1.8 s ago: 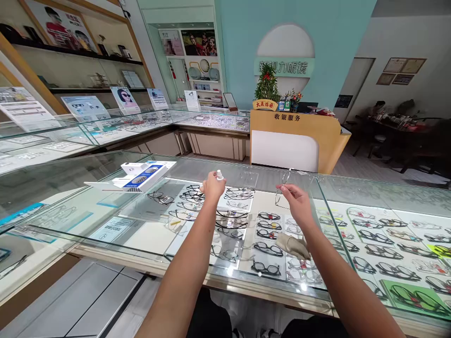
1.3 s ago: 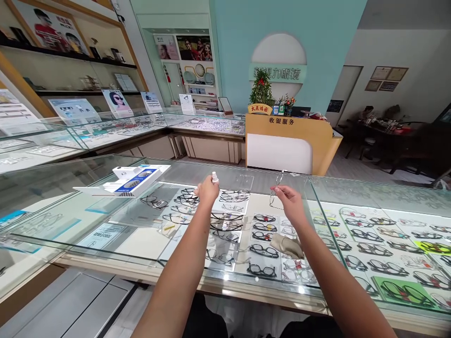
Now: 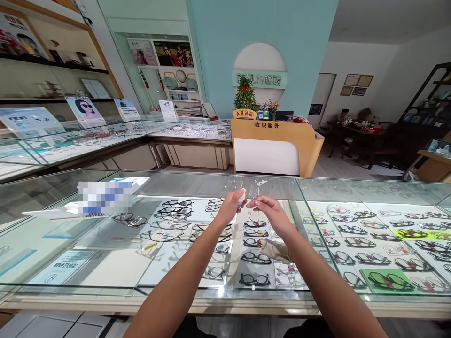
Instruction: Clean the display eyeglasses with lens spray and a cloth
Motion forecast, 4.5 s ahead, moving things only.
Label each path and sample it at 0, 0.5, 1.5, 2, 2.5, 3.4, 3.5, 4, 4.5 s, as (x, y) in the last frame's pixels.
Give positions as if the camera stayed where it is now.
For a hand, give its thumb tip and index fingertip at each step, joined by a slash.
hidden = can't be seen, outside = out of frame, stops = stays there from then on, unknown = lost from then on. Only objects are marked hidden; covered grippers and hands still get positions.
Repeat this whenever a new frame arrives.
small lens spray bottle: (241, 199) (246, 204) (200, 186) (201, 191) stops
beige cleaning cloth: (277, 250) (277, 250) (277, 250) (277, 250) (277, 250) (260, 207) (250, 203) (245, 194) (248, 192)
thin metal-framed eyeglasses: (256, 201) (261, 198) (266, 195) (266, 195) (273, 189) (286, 184) (285, 184) (266, 196) (262, 198)
left hand: (244, 189)/(244, 204) (249, 194)/(248, 209) (205, 188)/(204, 189) (205, 195)/(203, 193) (208, 181)/(195, 171) (262, 202)/(262, 206) (252, 192)/(253, 197) (242, 184)/(249, 189) (240, 184)/(242, 185)
right hand: (255, 201)/(252, 207) (262, 195)/(259, 200) (266, 194)/(264, 197) (266, 194)/(265, 197) (274, 188)/(272, 191) (287, 182)/(284, 184) (285, 182)/(282, 185) (267, 194)/(265, 199) (263, 197)/(259, 202)

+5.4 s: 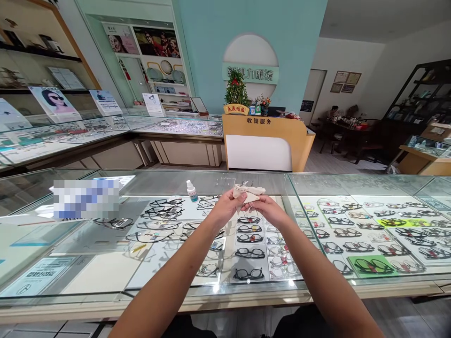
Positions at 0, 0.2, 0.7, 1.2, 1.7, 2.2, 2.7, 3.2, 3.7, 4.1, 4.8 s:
beige cleaning cloth: (247, 192) (245, 195) (244, 193) (244, 193) (244, 193) (244, 194) (245, 192) (244, 192) (240, 192) (245, 200) (251, 205)
thin metal-framed eyeglasses: (248, 193) (247, 194) (247, 196) (247, 196) (247, 197) (247, 198) (248, 196) (246, 196) (250, 198) (258, 187) (257, 188)
left hand: (247, 193)/(247, 196) (248, 193)/(246, 196) (248, 193)/(245, 195) (248, 195)/(247, 192) (247, 195)/(246, 192) (246, 195)/(245, 193) (247, 195)/(245, 192) (245, 194)/(244, 191) (234, 181)/(239, 188) (245, 189)/(246, 193) (254, 198)/(253, 196)
right hand: (249, 203)/(245, 205) (246, 205)/(243, 207) (247, 202)/(244, 205) (248, 201)/(246, 203) (248, 200)/(245, 204) (247, 199)/(245, 202) (249, 199)/(246, 201) (248, 199)/(246, 202) (253, 194)/(251, 200) (262, 187)/(257, 192) (258, 188)/(257, 191)

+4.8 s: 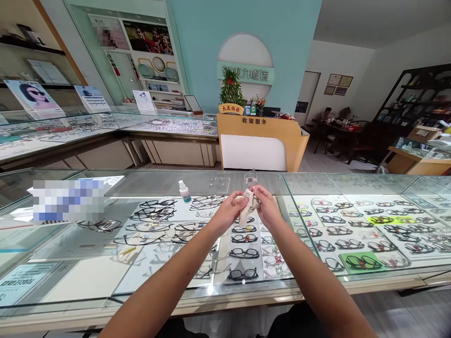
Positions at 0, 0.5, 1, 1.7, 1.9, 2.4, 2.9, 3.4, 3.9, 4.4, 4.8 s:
beige cleaning cloth: (245, 206) (242, 205) (235, 203) (238, 204) (238, 207) (241, 208) (243, 207) (245, 207) (245, 207) (242, 208) (240, 207)
thin metal-framed eyeglasses: (251, 188) (245, 186) (234, 185) (246, 189) (248, 189) (251, 188) (250, 188) (252, 186) (250, 187) (246, 188) (244, 188)
left hand: (248, 198)/(248, 197) (247, 196)/(248, 195) (240, 191)/(241, 194) (246, 196)/(249, 196) (245, 195)/(248, 203) (249, 200)/(252, 198) (251, 197)/(251, 200) (248, 195)/(250, 202) (248, 199)/(250, 197) (243, 192)/(248, 198) (247, 195)/(247, 199)
right hand: (253, 188)/(251, 191) (250, 189)/(246, 190) (243, 196)/(250, 208) (250, 189)/(243, 191) (248, 192)/(244, 194) (252, 188)/(247, 192) (249, 189)/(244, 193) (252, 188)/(247, 190) (250, 189)/(246, 191) (247, 191)/(241, 192) (244, 193)/(237, 193)

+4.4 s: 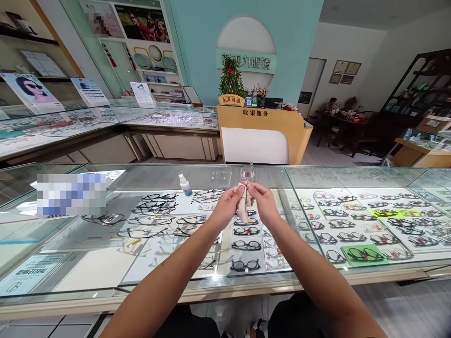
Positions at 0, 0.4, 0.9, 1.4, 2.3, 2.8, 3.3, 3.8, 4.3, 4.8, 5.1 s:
beige cleaning cloth: (243, 202) (240, 201) (237, 200) (242, 200) (274, 238) (271, 236) stops
thin metal-framed eyeglasses: (247, 182) (245, 182) (245, 182) (261, 176) (268, 170) (250, 188) (249, 189) (252, 189) (245, 182) (236, 134) (237, 129)
left hand: (244, 186)/(249, 192) (248, 189)/(249, 193) (246, 188)/(245, 192) (242, 185)/(245, 193) (272, 230)/(273, 221) (250, 196)/(243, 173) (251, 199)/(246, 183) (248, 195)/(238, 182) (237, 188)/(224, 174) (225, 144)/(202, 124) (222, 141)/(198, 121)
right hand: (248, 185)/(242, 186) (245, 187)/(237, 186) (246, 190)/(237, 183) (262, 177)/(256, 179) (273, 172)/(268, 176) (257, 188)/(255, 196) (258, 190)/(256, 199) (274, 175)/(269, 174) (273, 171)/(275, 185) (255, 154)/(268, 118) (255, 147)/(268, 118)

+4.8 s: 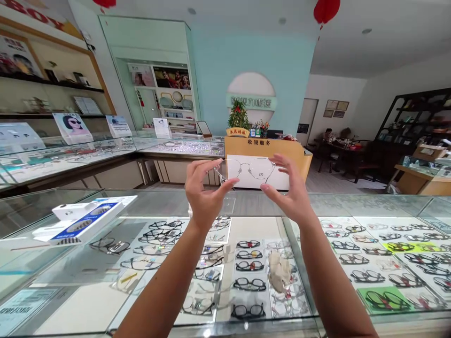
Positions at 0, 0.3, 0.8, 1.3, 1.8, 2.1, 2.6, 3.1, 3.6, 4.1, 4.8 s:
left hand: (239, 178)/(222, 163) (237, 177)/(220, 162) (241, 181)/(224, 167) (245, 184)/(227, 167) (245, 181)/(232, 164) (245, 181)/(233, 164) (247, 181)/(237, 166) (245, 180)/(234, 163) stops
right hand: (263, 187)/(273, 158) (263, 182)/(273, 159) (262, 182)/(267, 164) (267, 183)/(269, 165) (267, 182)/(273, 166) (267, 183)/(271, 166) (266, 185)/(273, 170) (263, 181)/(273, 170) (264, 181)/(274, 166) (265, 181)/(272, 165) (279, 170)/(273, 170)

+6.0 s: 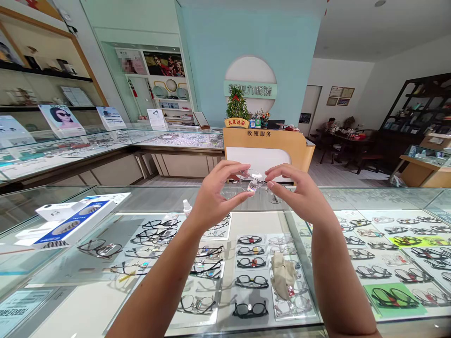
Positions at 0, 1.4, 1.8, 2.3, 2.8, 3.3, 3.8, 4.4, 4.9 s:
thin metal-framed eyeglasses: (256, 181) (179, 297) (202, 259) (214, 249) (210, 232) stops
dark-framed eyeglasses: hidden hidden hidden hidden (208, 231) (216, 222) (247, 206) (245, 213) (245, 212)
left hand: (254, 194)/(252, 167) (219, 219)/(216, 224) (211, 230)/(211, 232) (207, 235)/(209, 235) (207, 236)/(208, 236) (214, 226)/(214, 226) (247, 209)/(244, 211) (245, 216)/(243, 217) (245, 215)/(245, 216)
right hand: (270, 182)/(266, 184) (216, 226)/(221, 229) (249, 222)/(265, 230) (254, 227)/(251, 224) (250, 227)/(250, 226) (250, 217)/(256, 227) (253, 212)/(252, 213) (249, 216)/(249, 219) (251, 216)/(251, 219)

